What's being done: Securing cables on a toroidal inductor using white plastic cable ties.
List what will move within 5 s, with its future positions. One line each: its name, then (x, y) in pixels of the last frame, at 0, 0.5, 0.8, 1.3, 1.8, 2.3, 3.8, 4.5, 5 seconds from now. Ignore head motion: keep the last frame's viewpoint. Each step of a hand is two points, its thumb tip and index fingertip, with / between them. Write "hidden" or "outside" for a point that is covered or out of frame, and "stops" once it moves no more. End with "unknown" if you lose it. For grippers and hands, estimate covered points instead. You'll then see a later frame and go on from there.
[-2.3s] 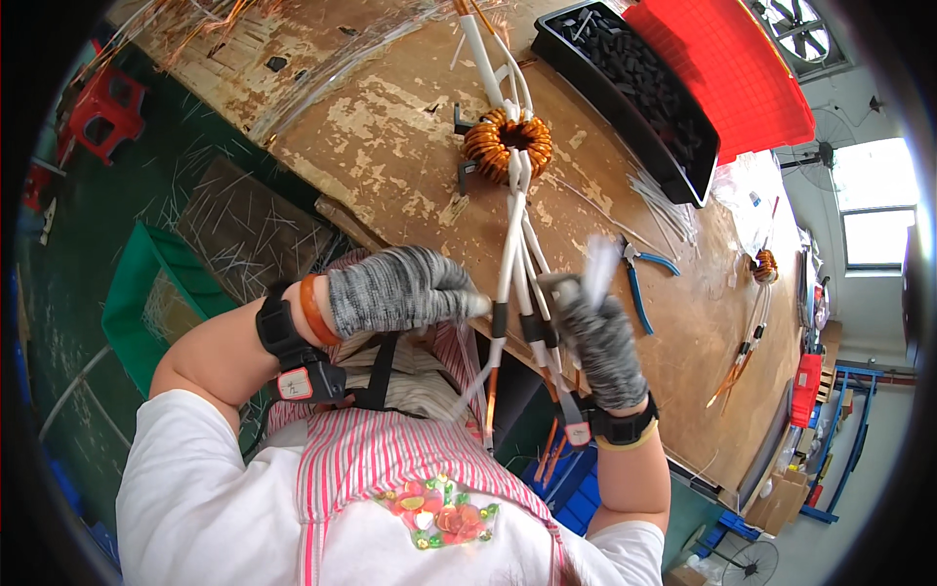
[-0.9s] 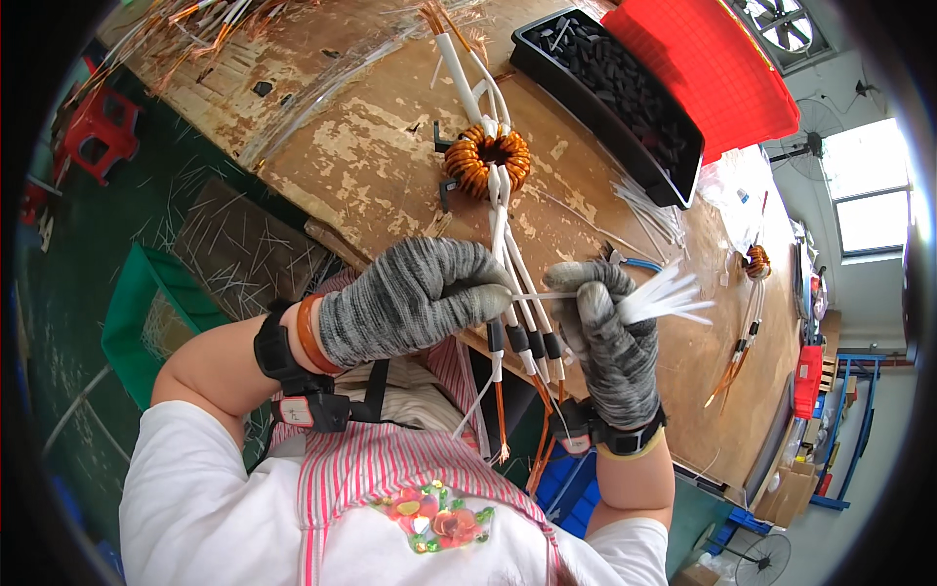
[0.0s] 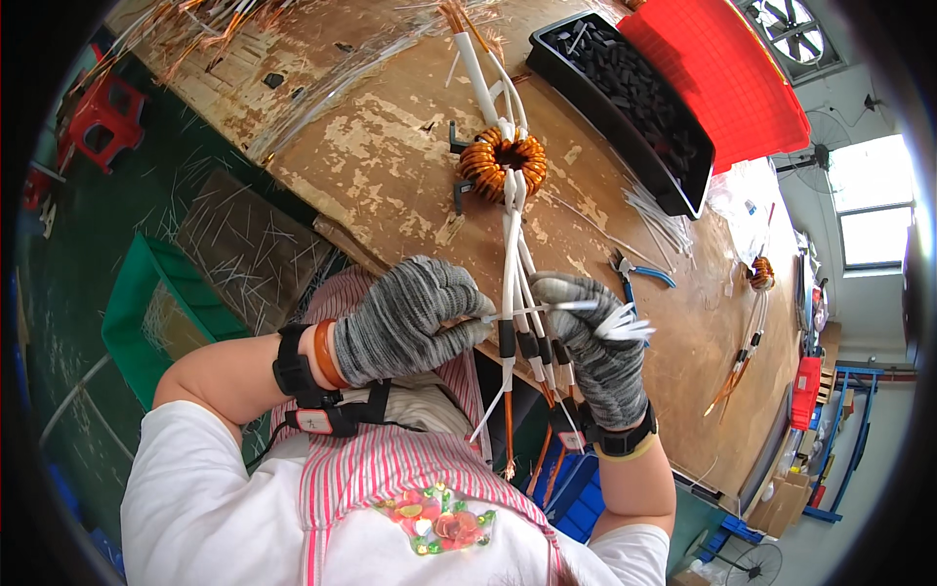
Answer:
bunch of white cable ties: (621, 325) (564, 307) (548, 304) (574, 334) (550, 317) (658, 308) (686, 312) (586, 299) (622, 334)
white cable tie: (533, 309) (499, 316) (497, 321) (493, 322) (482, 331) (446, 343) stops
white cable tie: hidden hidden hidden hidden hidden hidden (587, 275) (561, 318) (534, 326)
left hand: (481, 334)/(485, 313) (485, 331)/(477, 316) (483, 341)/(491, 316) (475, 339)/(475, 315) (458, 352)/(463, 347) (434, 286)/(436, 303) (500, 298)/(505, 286) (482, 341)/(485, 318) (480, 351)/(490, 331)
right hand: (553, 312)/(548, 286) (530, 327)/(535, 312) (515, 329)/(520, 311) (516, 336)/(509, 310) (513, 339)/(515, 298) (640, 288)/(605, 276) (657, 300)/(642, 256) (548, 312)/(536, 297) (555, 332)/(548, 309)

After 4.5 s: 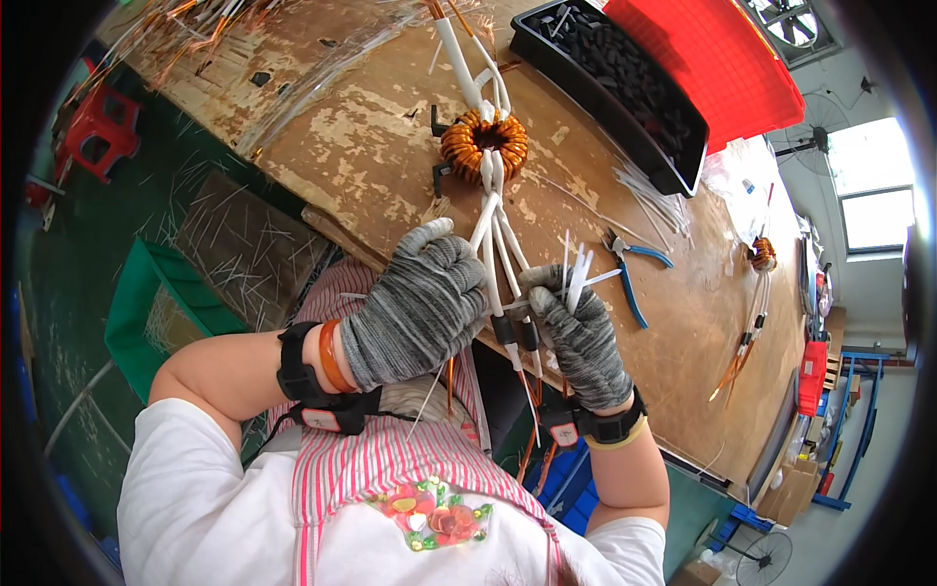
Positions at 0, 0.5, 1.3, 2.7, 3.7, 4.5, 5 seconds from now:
copper toroidal inductor with white-sleeved leads: (485, 146) (481, 147) (481, 145) (484, 147) (485, 149) (478, 148) (432, 126)
bunch of white cable ties: (577, 278) (614, 311) (526, 311) (603, 319) (577, 382) (568, 389) (503, 371)
white cable tie: (549, 296) (521, 305) (498, 311) (253, 248) stops
left hand: (471, 325)/(474, 301) (468, 334)/(477, 313) (480, 338)/(492, 312) (427, 276)/(450, 264) (456, 270)/(484, 270) (475, 270)/(486, 282) (334, 228)/(349, 236)
right hand: (538, 293)/(526, 278) (543, 311)/(535, 287) (509, 324)/(513, 311) (548, 322)/(548, 300) (526, 399)/(514, 392) (548, 392)/(543, 387) (463, 397)/(453, 388)

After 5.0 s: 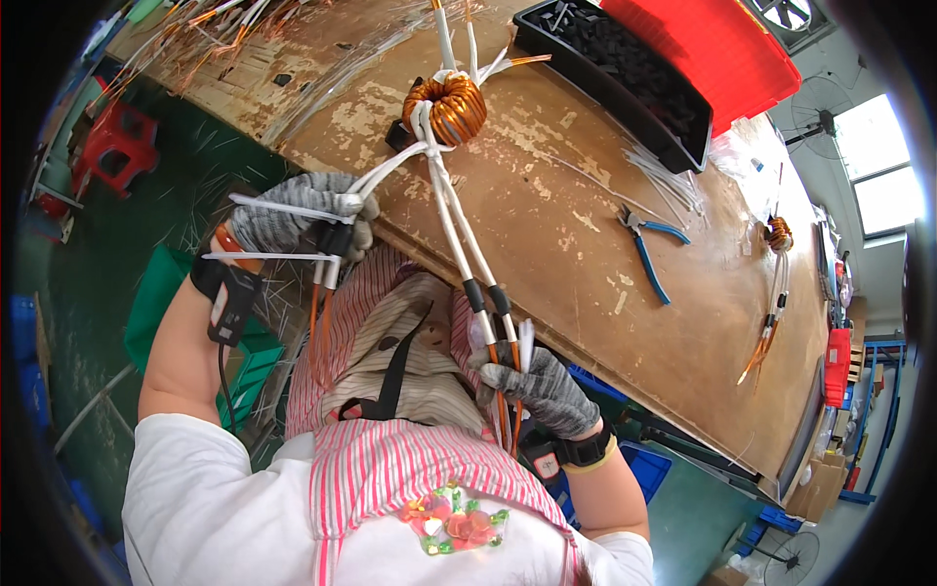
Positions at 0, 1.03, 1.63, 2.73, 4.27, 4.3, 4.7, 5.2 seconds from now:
copper toroidal inductor with white-sleeved leads: (445, 110) (405, 107) (395, 109) (395, 109) (405, 105) (405, 106) (405, 105) (397, 108)
bunch of white cable ties: (526, 346) (515, 320) (575, 334) (587, 311) (519, 286) (520, 286) (519, 288) (525, 302)
white cable tie: hidden hidden hidden (477, 315) (464, 300) (464, 300) (467, 303) (484, 302)
left hand: (356, 202)/(370, 213) (424, 334)/(453, 318) (447, 356)/(452, 333) (415, 333)/(420, 308) (452, 328)/(457, 302) (452, 327)/(458, 302) (461, 330)/(462, 307) (433, 332)/(432, 312)
right hand: (486, 372)/(476, 366) (484, 329)/(475, 337) (629, 285)/(583, 260) (568, 283)/(523, 275) (479, 289)/(474, 299) (478, 292)/(473, 300) (480, 294)/(471, 301) (487, 310)/(480, 281)

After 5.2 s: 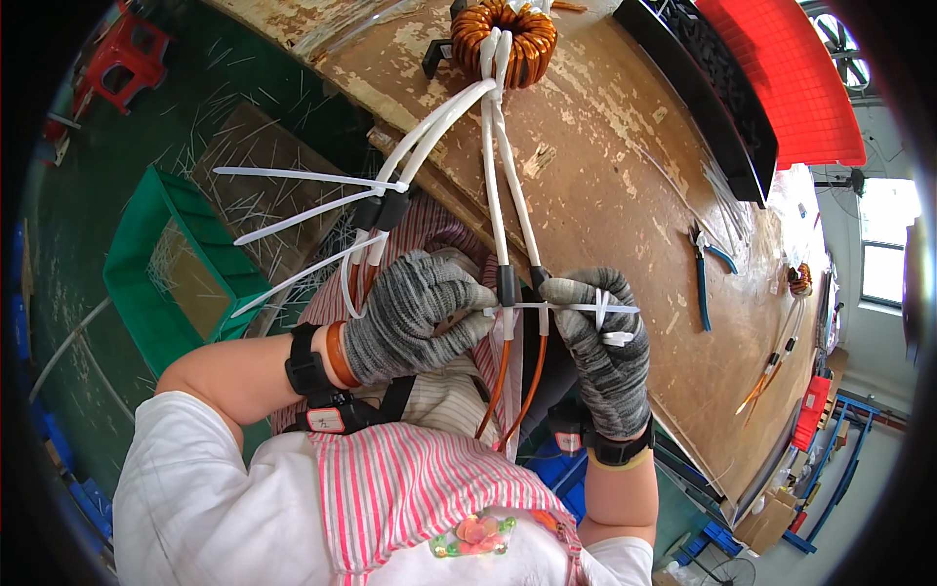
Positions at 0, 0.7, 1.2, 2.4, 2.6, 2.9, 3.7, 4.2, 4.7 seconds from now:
bunch of white cable ties: (609, 319) (554, 310) (559, 301) (530, 333) (513, 359) (632, 356) (660, 343) (659, 339) (683, 317)
white cable tie: (556, 306) (507, 307) (509, 307) (495, 323) (482, 323) (463, 323) (463, 323) hidden hidden
left hand: (481, 326)/(486, 303) (486, 327)/(487, 303) (491, 324)/(496, 300) (487, 331)/(484, 344) (488, 364)/(477, 370) (469, 231)/(484, 224) (496, 292)/(483, 275) (547, 354)/(543, 318) (526, 337)/(538, 306)
right hand: (562, 319)/(560, 282) (532, 319)/(538, 308) (529, 324)/(532, 301) (511, 333)/(523, 300) (503, 322)/(508, 295) (588, 312)/(592, 286) (708, 299)/(684, 296) (712, 298)/(683, 299) (641, 298)/(610, 294)

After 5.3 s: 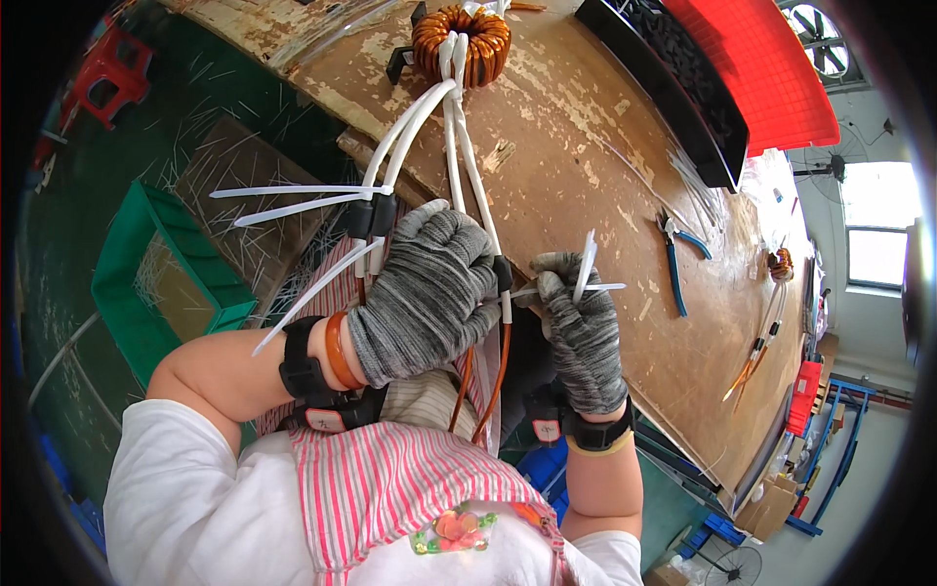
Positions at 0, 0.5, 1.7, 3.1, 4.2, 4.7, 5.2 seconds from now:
copper toroidal inductor with white-sleeved leads: (461, 47) (461, 47) (461, 47) (462, 46) (492, 77) stops
bunch of white cable ties: (586, 268) (593, 277) (552, 272) (542, 304) (546, 277) (628, 300) (622, 297)
white cable tie: (549, 290) (555, 284) (510, 292) (501, 312) (485, 354) stops
left hand: (496, 313)/(479, 283) (483, 298)/(481, 281) (497, 307)/(498, 284) (485, 348)/(491, 337) (478, 314)/(466, 323) (528, 322)/(529, 295) (516, 327)/(515, 311)
right hand: (544, 278)/(536, 264) (546, 296)/(541, 279) (517, 308)/(517, 288) (509, 318)/(519, 291) (525, 299)/(535, 303) (694, 250)/(661, 222) (679, 265)/(633, 228)

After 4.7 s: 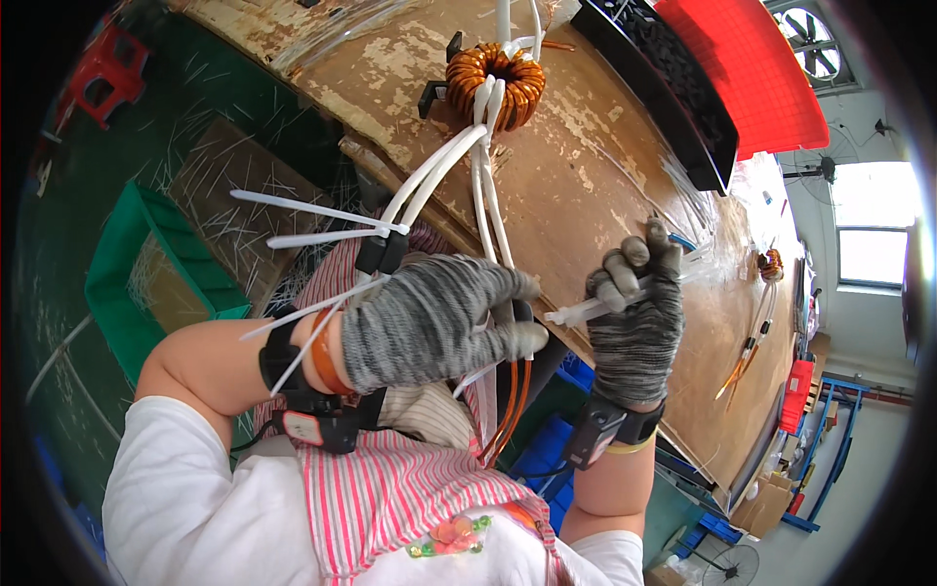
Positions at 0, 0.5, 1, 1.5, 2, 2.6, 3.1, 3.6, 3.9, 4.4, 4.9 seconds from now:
bunch of white cable ties: (622, 299) (617, 296) (658, 301) (577, 265) (579, 265) (588, 259) (538, 266) (554, 255) (504, 293) stops
white cable tie: hidden hidden (595, 202) (566, 266) (557, 266) (506, 257) (492, 285) (491, 277) (482, 275) hidden hidden
left hand: (528, 321)/(527, 295) (515, 327)/(514, 311) (481, 261)/(493, 264) (476, 309)/(484, 279) (486, 300)/(485, 280) (474, 298)/(478, 281) (474, 299)/(476, 282) (487, 300)/(478, 277) (454, 345)/(453, 328) (470, 343)/(470, 335) (460, 314)/(460, 329)
right hand: (685, 251)/(654, 224) (672, 265)/(627, 230) (663, 269)/(644, 232) (541, 267)/(538, 257) (531, 274)/(524, 270) (529, 268)/(523, 250) (519, 289)/(519, 280) (511, 286)/(501, 263) (506, 299)/(492, 278) (478, 305)/(489, 281) (478, 305)/(487, 275)

